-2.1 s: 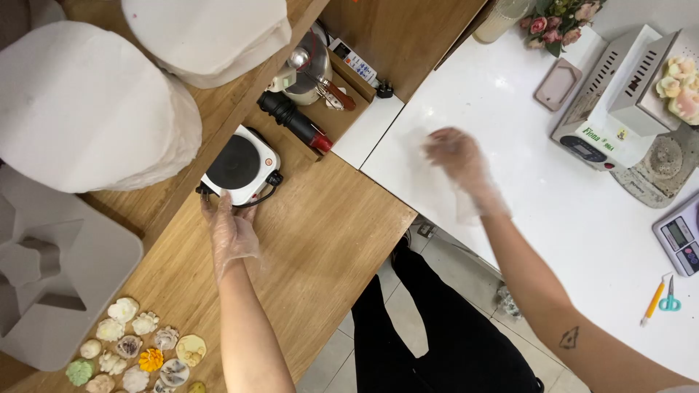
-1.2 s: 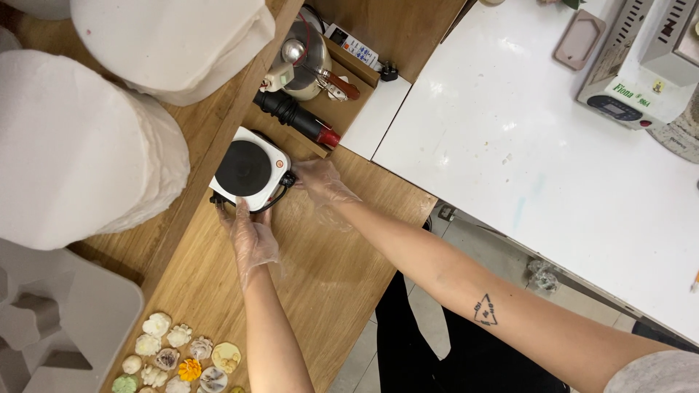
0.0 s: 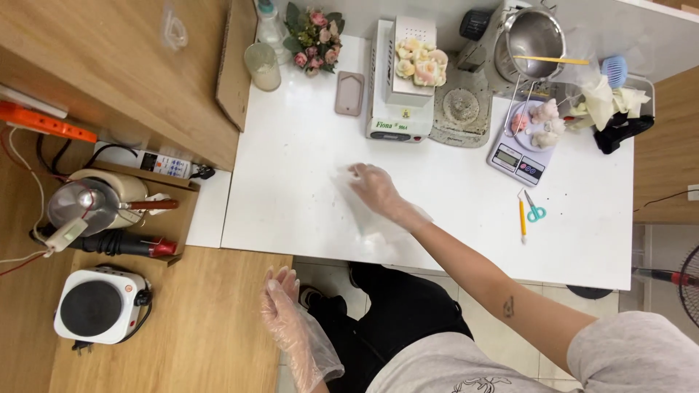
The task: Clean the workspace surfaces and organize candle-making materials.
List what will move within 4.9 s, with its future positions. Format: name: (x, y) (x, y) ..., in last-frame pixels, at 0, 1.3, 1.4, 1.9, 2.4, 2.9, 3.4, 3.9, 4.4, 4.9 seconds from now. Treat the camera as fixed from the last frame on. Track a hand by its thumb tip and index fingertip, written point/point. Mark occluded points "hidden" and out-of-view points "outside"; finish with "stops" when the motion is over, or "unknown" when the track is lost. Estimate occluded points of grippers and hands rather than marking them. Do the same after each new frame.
pink rectangular silicone mold: (349, 94) (352, 171) (365, 193) (459, 234) (532, 196) (505, 133) (485, 96) (464, 62) hidden hidden
white Fiona machine topped with wax flowers: (403, 82) (403, 82) (403, 82) (403, 82) (403, 82) (425, 62) (411, 66) (405, 68) (403, 83) (403, 87)
left hand: (271, 282)/(272, 270) (319, 238)/(318, 222) (340, 222)/(330, 205) (442, 228)/(428, 219) (487, 180)/(448, 163) (446, 86)/(397, 64) (435, 91)/(399, 62) (434, 93)/(397, 64) (450, 118)/(412, 96) (511, 196)/(497, 195)
right hand: (354, 182)/(354, 167) (363, 177)/(363, 164) (374, 196)/(373, 184) (468, 248)/(455, 232) (534, 211)/(518, 210) (510, 150)/(499, 151) (491, 115)/(481, 120) (463, 93)/(461, 90) (496, 108)/(491, 102) (610, 169)/(615, 162)

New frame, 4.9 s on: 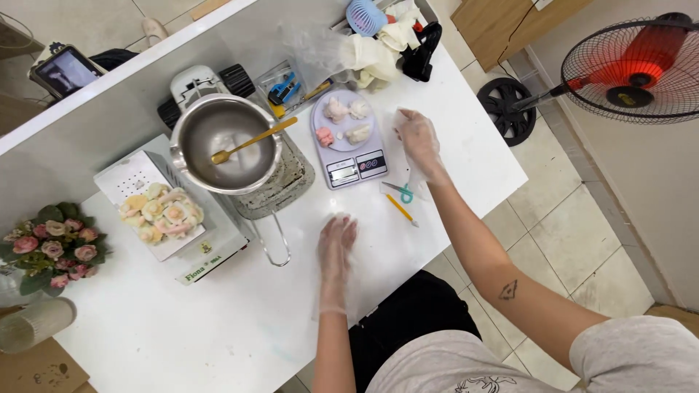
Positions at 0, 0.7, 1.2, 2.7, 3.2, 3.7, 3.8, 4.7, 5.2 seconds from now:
white Fiona machine topped with wax flowers: (169, 213) (169, 213) (169, 213) (147, 213) (216, 266) (249, 261) (249, 261) (250, 278) (367, 237)
lavender digital scale with wax figures: (347, 139) (338, 134) (339, 133) (355, 157) stops
left hand: (339, 221)/(336, 217) (340, 184)/(325, 190) (344, 183)/(342, 185) (116, 245)/(145, 254) (182, 295)/(197, 303) (213, 301)/(219, 315) (197, 319)/(225, 338) (226, 336)/(256, 340) (318, 272)/(315, 282)
right hand: (406, 121)/(408, 107) (361, 99)/(355, 101) (357, 95)/(350, 97) (203, 232)/(213, 248) (272, 270)/(283, 291) (313, 253)/(314, 263) (315, 233)/(314, 237) (211, 224)/(250, 225) (390, 170)/(398, 182)

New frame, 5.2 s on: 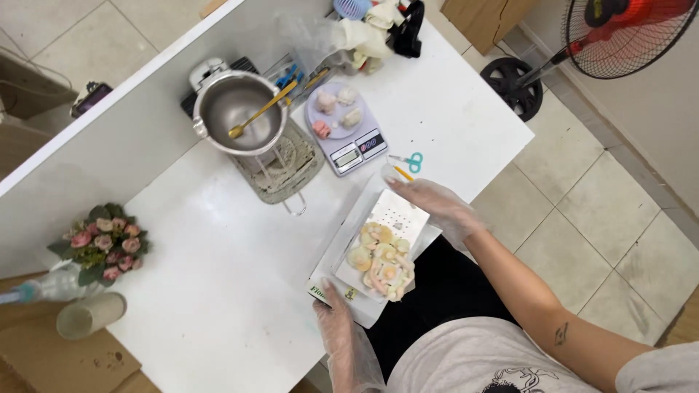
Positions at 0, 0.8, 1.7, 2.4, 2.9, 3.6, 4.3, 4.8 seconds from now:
white Fiona machine topped with wax flowers: (371, 249) (459, 172) (461, 162) (472, 150) (463, 156) (463, 150) (460, 147) (454, 135)
black strap bundle: (407, 31) (407, 31) (407, 31) (462, 76) (408, 43) (433, 40) stops
cream latex gloves and clear plastic bag: (355, 42) (355, 42) (355, 42) (355, 42) (355, 42) (421, 78) (436, 61) (452, 54)
left hand: (324, 283)/(322, 292) (414, 176)/(395, 199) (417, 172)/(401, 167) (439, 83)/(445, 75) (429, 63)/(431, 39) (411, 93)/(418, 78) (425, 91)/(432, 74) (442, 196)/(428, 195)
right hand: (392, 185)/(402, 195) (506, 125)/(499, 154) (498, 109)/(503, 145) (507, 107)/(498, 130) (499, 111)/(499, 135) (498, 106)/(489, 131) (495, 100)/(487, 131) (491, 88)/(483, 119)

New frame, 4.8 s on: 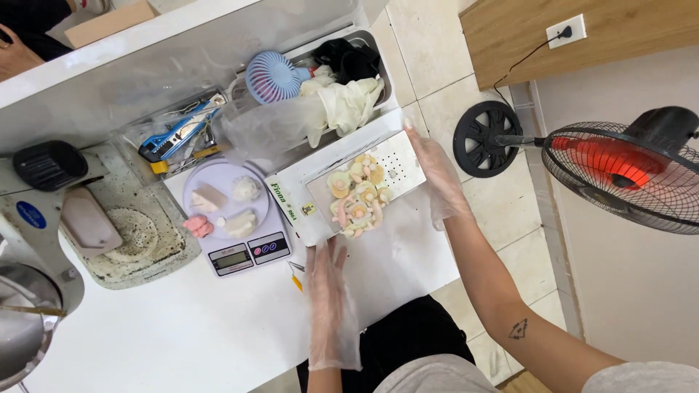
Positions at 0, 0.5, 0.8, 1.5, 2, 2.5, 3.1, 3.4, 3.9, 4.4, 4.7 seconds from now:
white Fiona machine topped with wax flowers: (347, 183) (229, 226) stops
lavender digital scale with wax figures: (233, 215) (233, 215) (233, 215) (233, 215) (233, 215) (158, 202) (112, 275) stops
small teal scissors: (308, 269) (308, 269) (308, 269) (308, 269) (308, 269) (283, 256) (260, 244) (259, 240) (237, 291) (171, 224) (151, 147)
yellow craft knife: (297, 282) (297, 282) (297, 282) (297, 282) (297, 282) (297, 282) (297, 282) (233, 268) (179, 336) (113, 276) (116, 184)
cream latex gloves and clear plastic bag: (330, 109) (330, 109) (320, 112) (317, 102) (170, 193) stops
left hand: (324, 248)/(317, 231) (336, 233)/(327, 211) (293, 132)/(290, 104) (306, 112)/(309, 110) (222, 249)/(191, 240) (218, 231)/(180, 214) (251, 251)/(243, 247) (271, 235)/(269, 231) (245, 266)/(252, 260) (191, 229)/(169, 217) (213, 187)/(199, 179)
right hand: (407, 125)/(397, 151) (433, 94)/(451, 81) (356, 110)/(320, 102) (347, 108)/(320, 107) (327, 92)/(308, 66) (244, 222)/(240, 190) (268, 257)/(273, 227) (272, 245)/(273, 237) (244, 291)/(248, 271) (217, 194)/(216, 179) (209, 118)/(207, 116)

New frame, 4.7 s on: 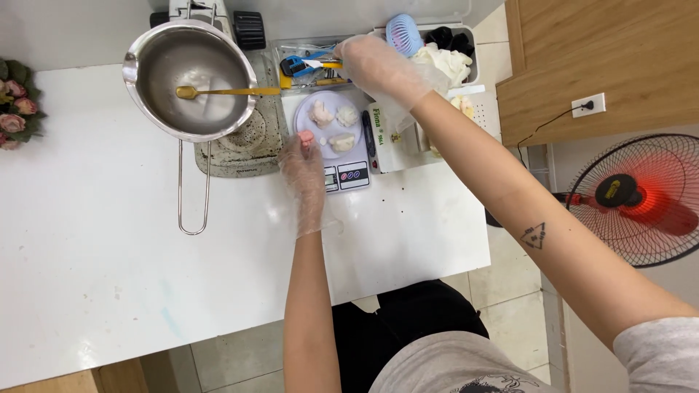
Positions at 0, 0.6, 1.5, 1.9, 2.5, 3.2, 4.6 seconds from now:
pink rectangular silicone mold: hidden hidden hidden hidden hidden (437, 166) (493, 65)
small teal scissors: (333, 57) (300, 47) (216, 24) stops
yellow craft knife: (329, 64) (309, 52) (199, 37) stops
left hand: (313, 145)/(302, 135) (333, 146)/(312, 133) (262, 237)/(250, 227) (161, 148)/(104, 143) (152, 132)/(143, 136) (456, 194)/(402, 163) (432, 140)/(404, 83)
right hand: (348, 63)/(344, 63) (326, 37)/(326, 27) (275, 52)/(281, 45) (235, 72)/(235, 38) (343, 226)/(338, 209) (433, 178)/(417, 166) (484, 76)/(497, 50)

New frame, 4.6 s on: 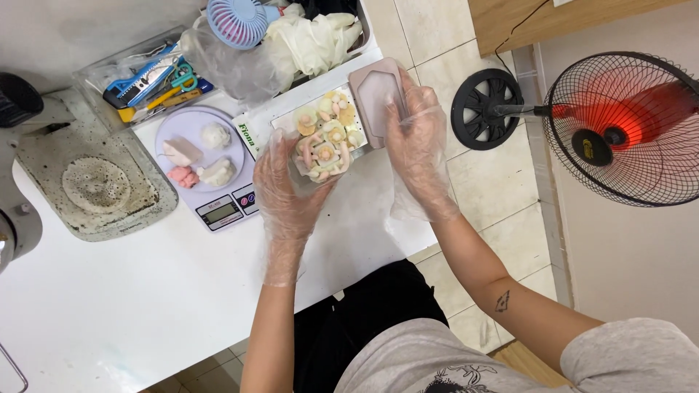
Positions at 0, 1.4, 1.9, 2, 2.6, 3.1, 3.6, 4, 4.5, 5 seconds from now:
pink rectangular silicone mold: (381, 102) (379, 106) (378, 66) stops
left hand: (340, 177)/(276, 136) (330, 192)/(265, 151) (273, 248)/(201, 239) (262, 258)/(195, 251) outside outside outside outside outside outside
right hand: (388, 100)/(400, 67) (380, 111)/(408, 78) (393, 138)/(413, 107) (389, 150)/(400, 120) outside outside outside outside outside (117, 246)/(108, 224)

